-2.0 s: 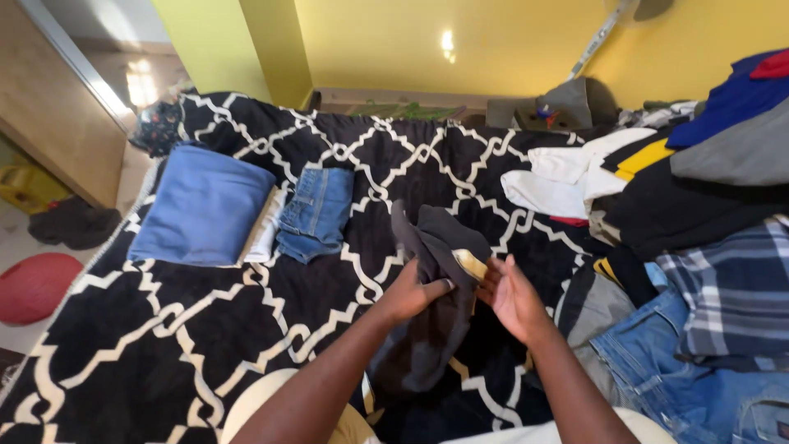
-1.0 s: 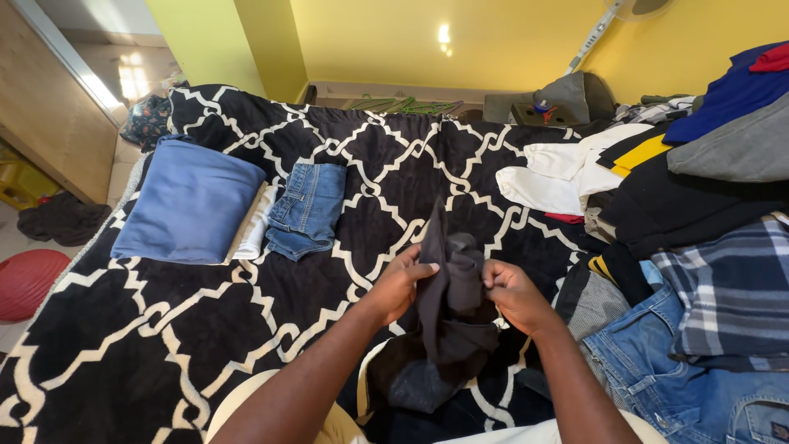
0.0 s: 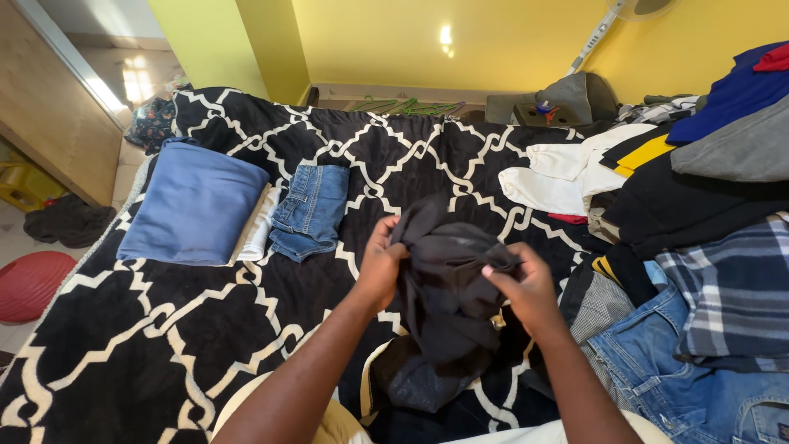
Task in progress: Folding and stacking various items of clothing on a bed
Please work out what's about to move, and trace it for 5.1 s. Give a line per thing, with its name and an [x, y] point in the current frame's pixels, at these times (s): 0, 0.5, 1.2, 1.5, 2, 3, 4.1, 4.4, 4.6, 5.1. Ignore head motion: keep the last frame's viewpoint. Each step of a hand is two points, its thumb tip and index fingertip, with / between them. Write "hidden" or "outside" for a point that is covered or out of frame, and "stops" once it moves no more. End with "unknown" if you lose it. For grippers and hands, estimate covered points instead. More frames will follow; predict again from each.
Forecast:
dark gray sleeveless shirt: [446, 300] [441, 305] [440, 299] [444, 277] [449, 270] [538, 173] [454, 250] [448, 273] [445, 280] [445, 286]
left hand: [408, 251]/[406, 225] [412, 231]/[421, 219] [395, 219]/[402, 209] [354, 198]/[357, 193] [324, 193]/[331, 193] outside [319, 314]/[337, 303] [323, 349]/[337, 357] [317, 358]/[331, 368] [332, 307]/[336, 311]
right hand: [484, 274]/[494, 258] [485, 263]/[502, 262] [493, 278]/[500, 269] [587, 241]/[598, 234] [622, 236]/[630, 227] outside [584, 347]/[582, 343] [570, 399]/[564, 392] [568, 416]/[558, 409] [529, 326]/[525, 324]

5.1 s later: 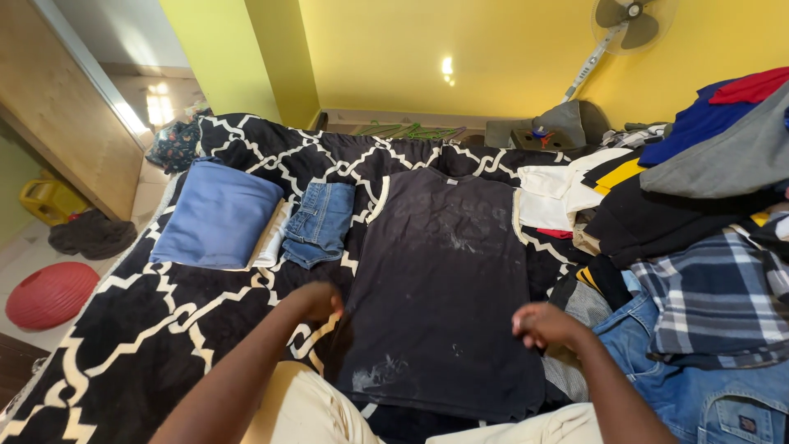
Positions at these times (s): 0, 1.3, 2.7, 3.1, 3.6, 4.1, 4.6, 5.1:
dark gray sleeveless shirt: [441, 290] [445, 255] [434, 258] [436, 261] [443, 264] [440, 265] [437, 265] [444, 262]
left hand: [339, 307]/[342, 312] [338, 190]/[346, 180] [345, 286]/[345, 292] [351, 286]/[345, 286] [353, 295]/[355, 292] [355, 270]/[353, 270] [355, 238]/[365, 241] [354, 223]/[369, 226]
right hand: [516, 326]/[514, 325] [597, 219]/[576, 213] [527, 310]/[527, 315] [514, 304]/[525, 293] [526, 310]/[537, 294] [393, 326]/[395, 321] [372, 347]/[359, 328] [398, 330]/[399, 297]

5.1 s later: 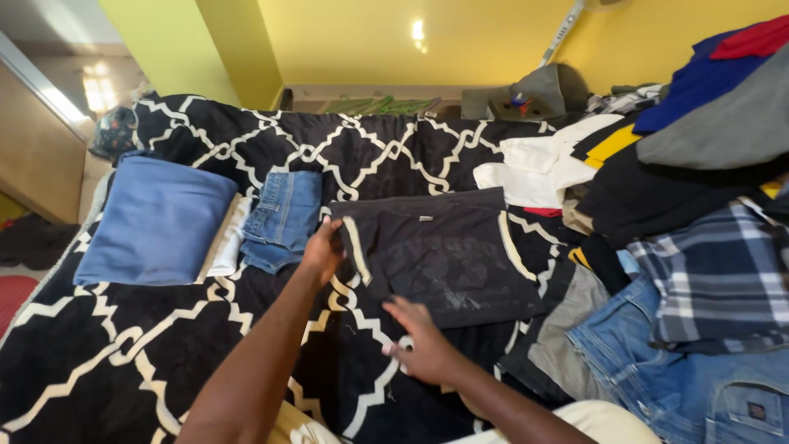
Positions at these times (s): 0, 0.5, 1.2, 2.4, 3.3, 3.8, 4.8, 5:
dark gray sleeveless shirt: [434, 257] [478, 253] [477, 256] [467, 258] [441, 303] [444, 304] [438, 298] [439, 300]
left hand: [327, 217]/[345, 218] [463, 204]/[463, 189] [458, 282]/[451, 278] [441, 283]/[434, 273] [431, 285]/[422, 257] [478, 273]/[467, 246] [396, 286]/[385, 282] [401, 283]/[399, 278]
right hand: [386, 342]/[385, 302] [528, 293]/[535, 293] [523, 297]/[539, 289] [483, 292]/[500, 281] [475, 306]/[488, 298] [475, 307]/[489, 300] [485, 296]/[488, 294] [481, 297]/[484, 294]

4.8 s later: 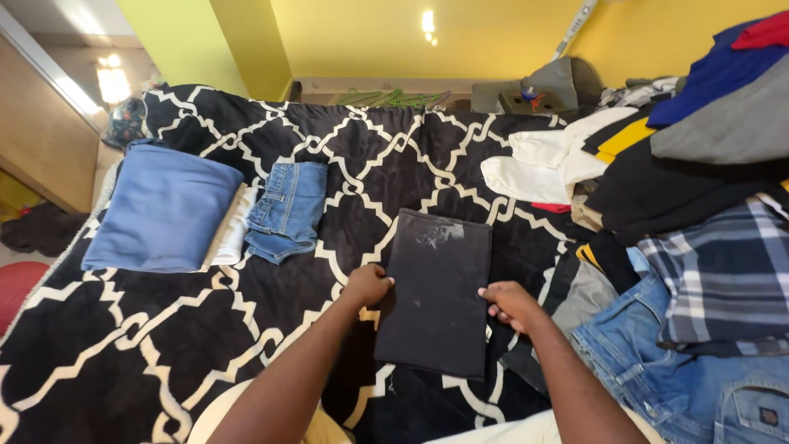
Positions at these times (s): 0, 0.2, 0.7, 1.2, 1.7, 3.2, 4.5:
dark gray sleeveless shirt: [436, 294] [436, 296] [442, 256] [432, 269] [426, 289] stops
left hand: [394, 282]/[384, 277] [398, 278]/[397, 273] [391, 228]/[391, 207] [365, 289]/[374, 261] [401, 274]/[386, 269] [381, 244]/[389, 244] [382, 250]/[386, 250]
right hand: [483, 292]/[487, 291] [479, 293]/[483, 291] [505, 250]/[503, 237] [485, 296]/[480, 286] [466, 310]/[474, 301] [456, 289]/[457, 286] [476, 275]/[471, 268]

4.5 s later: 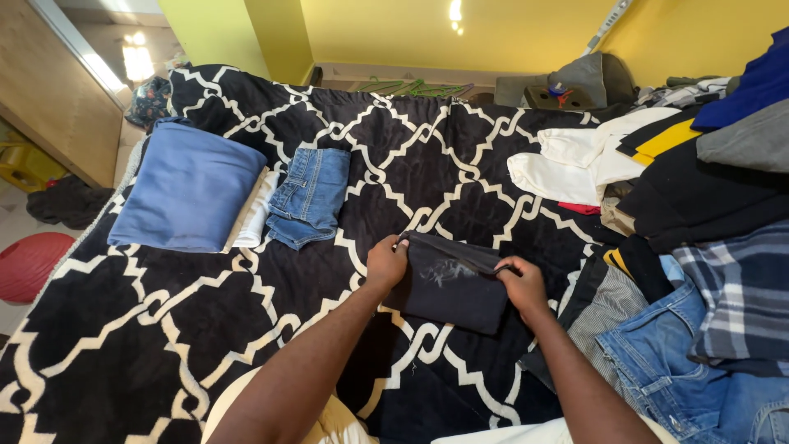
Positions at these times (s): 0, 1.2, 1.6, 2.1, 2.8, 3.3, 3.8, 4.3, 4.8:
dark gray sleeveless shirt: [449, 284] [453, 282] [451, 284] [460, 282] [332, 232] [174, 171] [168, 176] [115, 112] [174, 179]
left hand: [405, 241]/[408, 241] [418, 256]/[398, 253] [424, 263]/[425, 270] [431, 265]/[429, 250] [322, 220]/[336, 207] [162, 196]/[158, 204] [183, 201]/[141, 187] [123, 129]/[86, 103] [169, 216]/[144, 209]
right hand: [499, 273]/[494, 265] [497, 267]/[511, 267] [483, 272]/[485, 276] [505, 267]/[497, 274] [489, 282]/[484, 284] [487, 280]/[484, 284] [486, 283]/[482, 286] stops

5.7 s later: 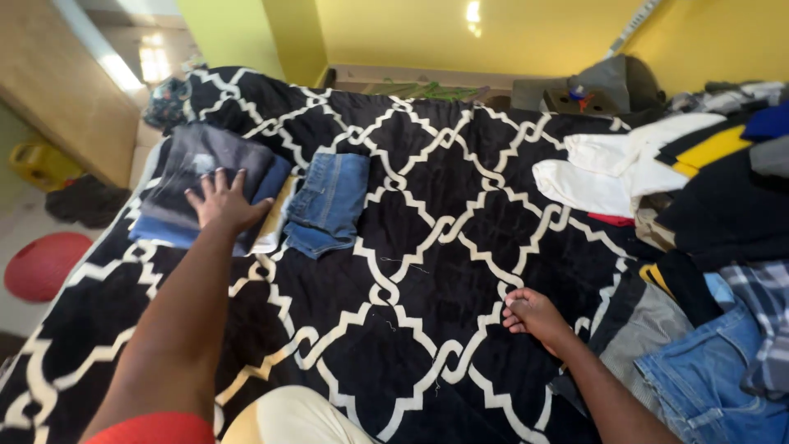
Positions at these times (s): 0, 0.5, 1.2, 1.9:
left hand: [270, 198]/[240, 172] [314, 228]/[284, 188] [513, 413]/[512, 392] [483, 397]/[482, 373]
right hand: [508, 301]/[505, 298] [506, 305]/[501, 305] [514, 318]/[505, 319] [513, 332]/[509, 330]

